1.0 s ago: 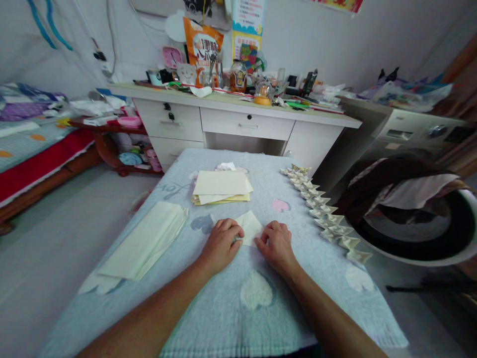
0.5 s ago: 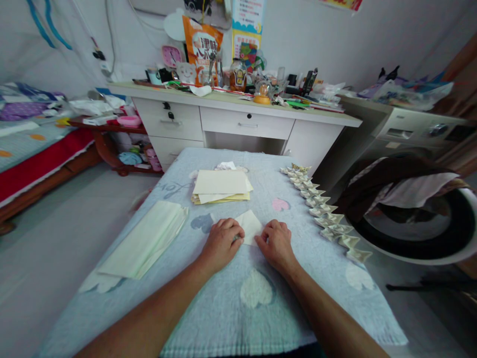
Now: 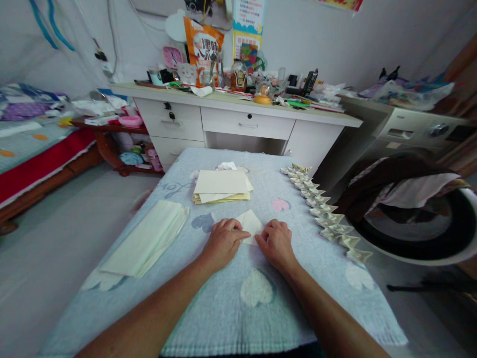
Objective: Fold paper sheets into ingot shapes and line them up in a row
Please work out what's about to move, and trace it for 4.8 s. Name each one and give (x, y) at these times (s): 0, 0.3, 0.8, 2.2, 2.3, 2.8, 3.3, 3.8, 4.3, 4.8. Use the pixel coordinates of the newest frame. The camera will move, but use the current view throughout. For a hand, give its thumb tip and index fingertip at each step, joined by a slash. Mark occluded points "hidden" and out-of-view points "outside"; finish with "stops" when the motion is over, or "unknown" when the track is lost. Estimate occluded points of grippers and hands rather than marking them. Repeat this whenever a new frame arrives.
left hand: (241, 239)/(253, 235) (243, 239)/(252, 235) (243, 239)/(253, 234) (235, 225)/(241, 210) (236, 226)/(240, 209) (238, 227)/(235, 206) (241, 235)/(239, 215) (234, 238)/(242, 222) (239, 242)/(240, 242) (240, 236)/(239, 239)
right hand: (258, 235)/(262, 242) (258, 235)/(262, 242) (255, 238)/(259, 231) (259, 244)/(263, 227) (261, 243)/(263, 228) (267, 229)/(270, 215) (253, 239)/(252, 224) (258, 236)/(249, 233) (252, 243)/(249, 244) (250, 240)/(249, 242)

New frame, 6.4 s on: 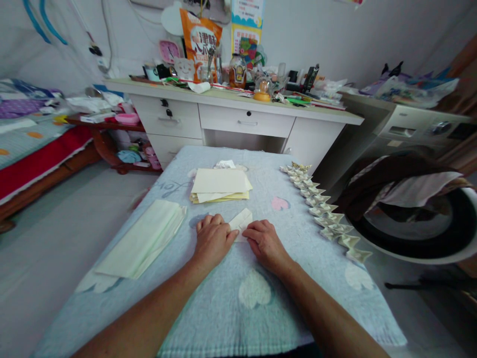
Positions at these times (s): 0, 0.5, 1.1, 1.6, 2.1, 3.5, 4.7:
left hand: (236, 231)/(229, 239) (236, 232)/(228, 239) (236, 231)/(227, 239) (230, 237)/(224, 241) (227, 237)/(222, 241) (227, 237)/(222, 239) (235, 236)/(239, 233)
right hand: (249, 239)/(239, 236) (247, 242)/(238, 238) (246, 244)/(235, 236) (246, 242)/(236, 238) (245, 245)/(234, 238) (238, 259)/(232, 241) (252, 232)/(252, 229)

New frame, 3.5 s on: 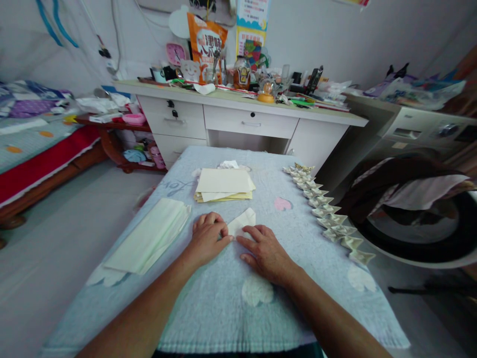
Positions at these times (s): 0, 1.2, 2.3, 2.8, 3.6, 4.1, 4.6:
cream paper sheet with printed characters: (240, 224) (244, 226) (241, 229) (254, 238) (257, 251) stops
left hand: (231, 236)/(226, 238) (238, 235)/(242, 232) (244, 229)/(243, 222) (243, 231)/(246, 219) (250, 250)/(256, 249) (251, 245)/(257, 245) (250, 241)/(259, 238)
right hand: (242, 257)/(236, 240) (255, 231)/(256, 228) (254, 231)/(255, 235) (262, 224)/(264, 229) (256, 231)/(256, 225) (261, 237)/(253, 231) (260, 240)/(253, 231)

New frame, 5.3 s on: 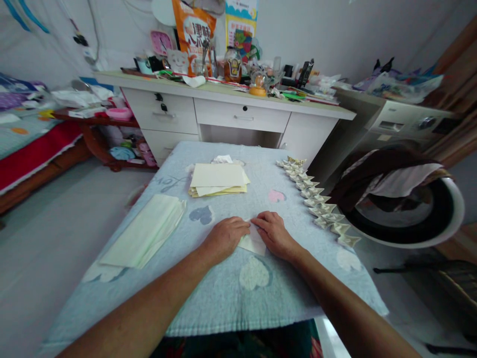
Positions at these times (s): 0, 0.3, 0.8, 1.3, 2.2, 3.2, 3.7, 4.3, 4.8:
cream paper sheet with printed characters: (252, 240) (252, 240) (252, 240) (252, 240) (249, 238) (245, 233) (242, 231) stops
left hand: (246, 234)/(251, 234) (247, 236)/(254, 234) (245, 237)/(252, 235) (241, 236)/(252, 234) (243, 248)/(249, 236) (233, 247)/(242, 241) (235, 242)/(233, 244) (222, 244)/(227, 242) (223, 243)/(227, 242)
right hand: (259, 229)/(250, 222) (259, 231)/(249, 222) (275, 249)/(257, 240) (276, 255)/(267, 248) (258, 250)/(254, 237) (257, 243)/(247, 239) (253, 241)/(247, 242) (254, 242)/(245, 240) (253, 240)/(244, 240)

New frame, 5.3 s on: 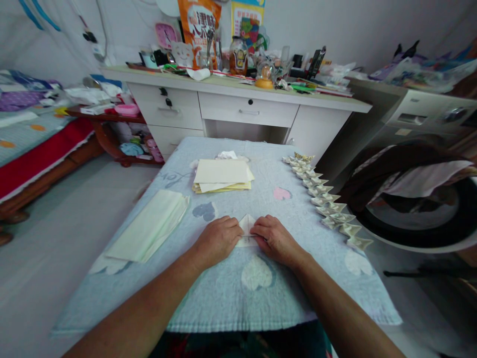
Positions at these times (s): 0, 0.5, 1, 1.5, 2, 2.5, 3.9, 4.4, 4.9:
left hand: (241, 235)/(240, 240) (244, 235)/(245, 237) (243, 230)/(237, 234) (242, 231)/(236, 231) (239, 231)/(243, 224) (244, 239)/(253, 237) (235, 234)/(230, 223) (233, 233)/(232, 224) (234, 234)/(236, 228)
right hand: (255, 237)/(252, 239) (255, 234)/(255, 236) (258, 230)/(259, 231) (261, 227)/(266, 230) (264, 226)/(269, 230) (274, 217)/(273, 214) (249, 232)/(258, 221) (273, 230)/(276, 209) (260, 236)/(262, 226)

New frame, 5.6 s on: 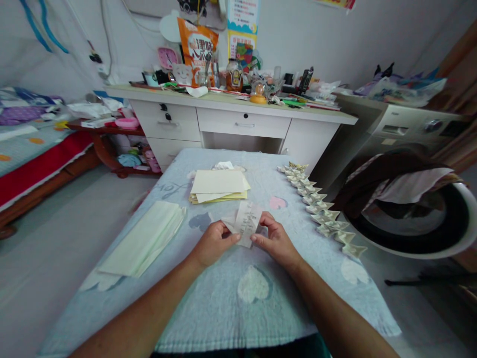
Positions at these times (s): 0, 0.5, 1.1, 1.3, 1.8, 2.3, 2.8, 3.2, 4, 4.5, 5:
cream paper sheet with printed characters: (247, 222) (261, 222) (247, 232) stops
left hand: (244, 237)/(246, 225) (240, 237)/(239, 216) (233, 241)/(246, 237) (229, 242)/(237, 239) (237, 243)/(242, 243) (236, 234)/(235, 237) (233, 231)/(233, 236) (233, 232)/(230, 235) (232, 232)/(227, 237) stops
right hand: (251, 236)/(252, 225) (262, 224)/(260, 224) (255, 234)/(251, 231) (258, 238)/(251, 234) (257, 242)/(251, 240) (261, 232)/(260, 233) (261, 228)/(262, 231) stops

